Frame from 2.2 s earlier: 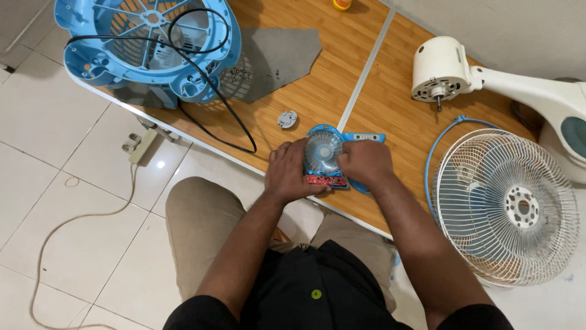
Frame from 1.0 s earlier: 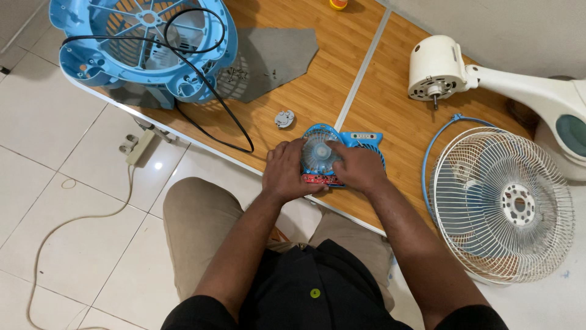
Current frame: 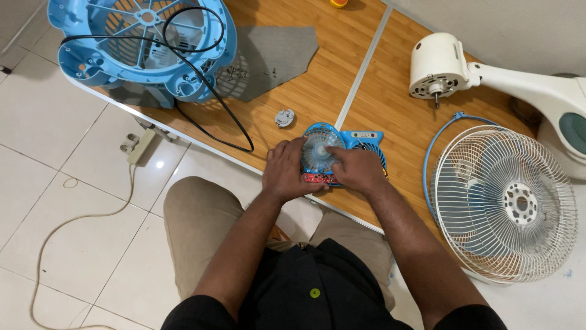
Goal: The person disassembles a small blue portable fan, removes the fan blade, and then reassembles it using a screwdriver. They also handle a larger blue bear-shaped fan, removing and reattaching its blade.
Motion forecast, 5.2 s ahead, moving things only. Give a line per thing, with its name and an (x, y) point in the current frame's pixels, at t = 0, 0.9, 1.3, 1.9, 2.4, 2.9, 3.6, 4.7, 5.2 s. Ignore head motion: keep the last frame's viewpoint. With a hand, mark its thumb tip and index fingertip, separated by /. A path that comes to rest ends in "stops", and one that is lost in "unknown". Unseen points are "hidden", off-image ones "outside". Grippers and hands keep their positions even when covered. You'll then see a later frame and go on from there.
small blue portable fan body with red battery: (321, 155) (321, 154) (322, 154) (325, 153) (324, 155) (313, 167) (320, 135) (341, 138) (333, 147)
small blue fan grille cover: (366, 148) (366, 148) (366, 148) (366, 148) (366, 148) (366, 148) (366, 148) (377, 167) (360, 166)
orange and black screwdriver: (384, 169) (384, 169) (380, 165) (375, 162) (371, 162) (397, 166) stops
left hand: (324, 191)/(304, 136) (325, 191)/(303, 138) (323, 190)/(302, 138) (323, 189)/(304, 144) (321, 190)/(299, 139) (307, 193)/(291, 142) (305, 168)/(293, 155) (308, 162)/(306, 151) (305, 168)/(302, 158)
right hand: (338, 166)/(329, 152) (329, 167)/(334, 141) (341, 169)/(347, 148) (375, 167)/(387, 153) (367, 168)/(381, 154) (299, 138)/(296, 123) (331, 128)/(332, 115) (364, 170)/(372, 157) (330, 174)/(335, 158)

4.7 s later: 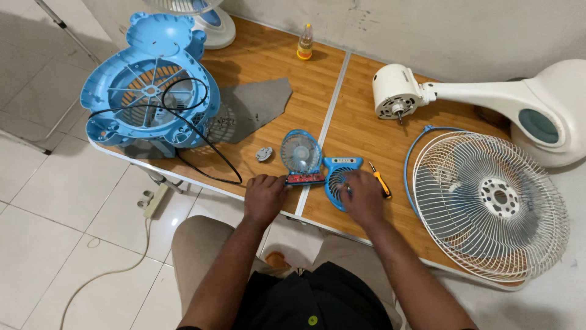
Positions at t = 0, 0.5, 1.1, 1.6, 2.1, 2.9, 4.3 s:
small blue portable fan body with red battery: (302, 159) (298, 166) (290, 119) (271, 83) (276, 64) stops
small blue fan grille cover: (342, 180) (333, 183) (333, 183) (333, 183) (333, 183) (348, 165) (275, 63)
left hand: (288, 187)/(284, 178) (285, 193)/(281, 184) (261, 151)/(248, 134) (276, 132)/(265, 119) (276, 141)/(273, 125) (300, 184)/(305, 160) (284, 88)/(254, 70)
right hand: (341, 187)/(345, 174) (311, 195)/(314, 181) (301, 150)/(304, 139) (281, 113)/(283, 103) (297, 112)/(298, 99) (340, 192)/(343, 166) (310, 162)/(329, 139)

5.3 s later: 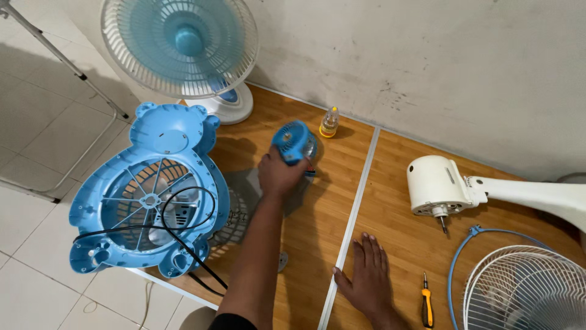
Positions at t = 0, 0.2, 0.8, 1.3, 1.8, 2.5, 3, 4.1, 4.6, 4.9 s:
small blue fan grille cover: (292, 143) (271, 131) (258, 139) (258, 149) stops
blue bear-shaped spoked front frame: (150, 200) (150, 200) (150, 200) (150, 200) (155, 200) (151, 231) (335, 291) (354, 293) (262, 217) (231, 205)
blue bear-shaped fan body with blade and cord: (166, 211) (166, 211) (166, 211) (166, 211) (171, 214) (171, 243) (331, 293) (367, 294) (360, 294) (360, 289)
left hand: (307, 160)/(275, 146) (272, 143)/(271, 147) (273, 149)/(240, 145) (163, 190)/(139, 178) (126, 206)/(119, 207) (101, 254)/(104, 238) (272, 300)/(266, 275) (273, 260)/(276, 277) (190, 233)/(203, 244) (171, 232)/(187, 236)
right hand: (336, 269)/(358, 241) (336, 269)/(358, 241) (338, 267)/(359, 240) (282, 230)/(290, 214) (223, 205)/(232, 191) (250, 233)/(246, 227) (417, 302)/(404, 291) (426, 310)/(417, 298) (408, 297)/(395, 278) (402, 296)/(396, 282)

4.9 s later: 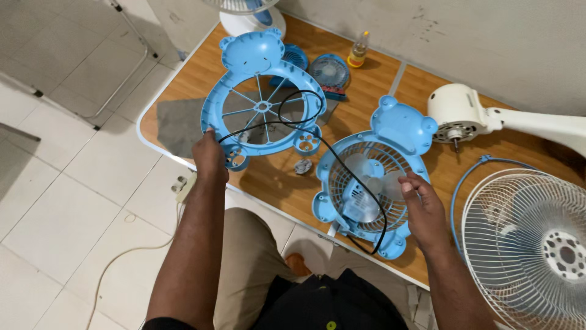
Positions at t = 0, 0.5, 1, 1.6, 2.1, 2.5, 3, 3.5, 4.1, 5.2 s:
orange and black screwdriver: hidden hidden hidden hidden hidden (438, 200) (400, 183) (376, 171) (372, 169) (358, 165)
blue bear-shaped spoked front frame: (263, 106) (222, 120) (209, 125) stops
blue bear-shaped fan body with blade and cord: (370, 184) (373, 183) (367, 180) (366, 184) (372, 186) (367, 190) (361, 202) stops
left hand: (209, 128)/(221, 135) (166, 131)/(174, 142) (155, 127)/(161, 143) (196, 119)/(175, 110) (340, 177)/(318, 144) (328, 193)/(312, 153) (335, 205)/(311, 164) (345, 210)/(332, 170) (343, 215)/(328, 171) (343, 212)/(325, 171)
right hand: (406, 186)/(402, 180) (341, 228)/(350, 212) (348, 224)/(356, 209) (354, 211)/(361, 198) (439, 206)/(446, 197) (432, 206)/(441, 199) (393, 185)/(396, 179) (371, 166)/(378, 166) (366, 163)/(375, 164) (356, 165)/(371, 167)

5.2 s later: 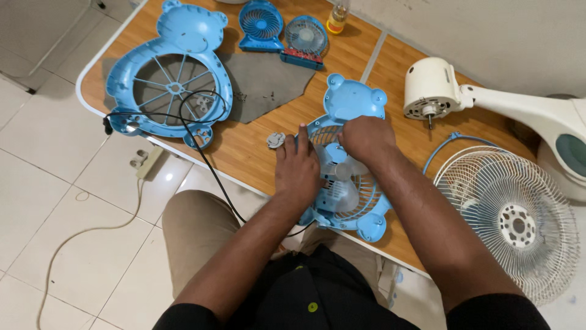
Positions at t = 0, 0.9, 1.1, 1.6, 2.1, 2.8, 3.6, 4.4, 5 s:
orange and black screwdriver: (340, 137) hidden hidden hidden hidden (335, 125) (335, 130) (334, 123) (331, 123)
blue bear-shaped fan body with blade and cord: (341, 172) (333, 163) (335, 160) (334, 160) (327, 166) (327, 168) (329, 164) stops
left hand: (323, 184)/(306, 142) (336, 180)/(317, 121) (347, 156)/(322, 114) (339, 146)/(326, 131) (341, 156)/(320, 147) (343, 158)/(320, 147) (344, 157)/(323, 145) (344, 157)/(326, 139) (350, 152)/(324, 141)
right hand: (337, 137)/(353, 139) (323, 122)/(338, 117) (324, 117)/(340, 120) (326, 120)/(335, 118) (327, 121)/(338, 120) (325, 128)/(339, 124) (330, 122)/(334, 118) (335, 119)/(329, 111) (327, 121)/(341, 123)

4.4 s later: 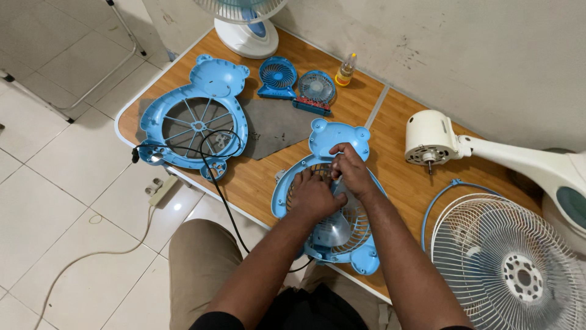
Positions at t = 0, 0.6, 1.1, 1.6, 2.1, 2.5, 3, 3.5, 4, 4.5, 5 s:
orange and black screwdriver: (336, 165) (333, 166) (337, 167) (340, 168) (342, 171) (336, 170) (335, 166) (347, 171) (348, 170) (344, 169) (343, 175)
left hand: (345, 198)/(328, 180) (350, 194)/(326, 182) (343, 186)/(336, 162) (338, 178)/(340, 174) (342, 180)/(339, 176) (333, 182)/(332, 185) (335, 182)/(334, 180) (333, 182)/(334, 182) (342, 182)/(336, 182) (343, 182)/(341, 178) (346, 184)/(337, 174)
right hand: (338, 162)/(332, 154) (329, 164)/(343, 166) (336, 175)/(340, 165) (345, 150)/(341, 153) (352, 146)/(340, 151) (347, 150)/(338, 168) (337, 150)/(332, 161) (337, 171)/(351, 168) (338, 174)/(346, 165) (336, 174)/(349, 170) (348, 181)/(350, 171)

